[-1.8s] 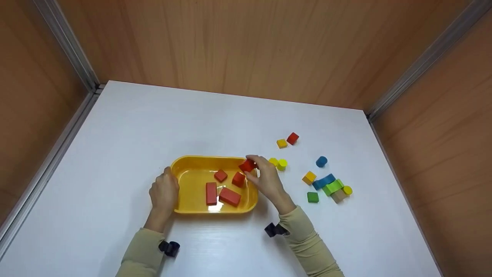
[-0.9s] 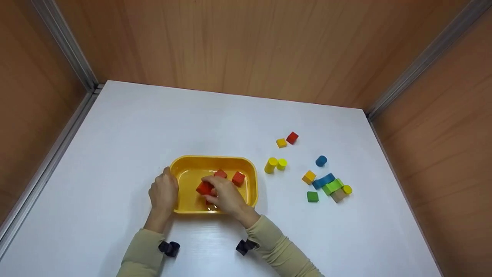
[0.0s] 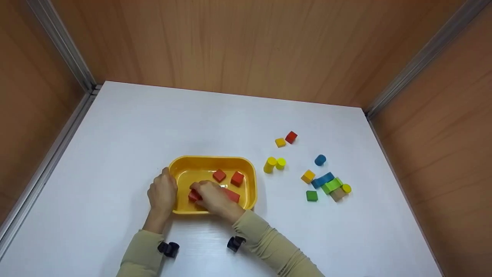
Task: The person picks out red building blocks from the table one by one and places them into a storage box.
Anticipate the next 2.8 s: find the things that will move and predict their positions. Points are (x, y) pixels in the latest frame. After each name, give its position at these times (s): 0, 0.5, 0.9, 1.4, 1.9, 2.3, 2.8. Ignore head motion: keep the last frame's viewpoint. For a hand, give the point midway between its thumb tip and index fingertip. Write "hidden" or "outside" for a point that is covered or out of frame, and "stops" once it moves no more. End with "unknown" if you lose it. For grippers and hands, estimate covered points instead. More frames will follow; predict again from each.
right hand: (189, 196) (189, 197) (191, 197) (211, 190) (240, 184) (262, 175) (279, 162)

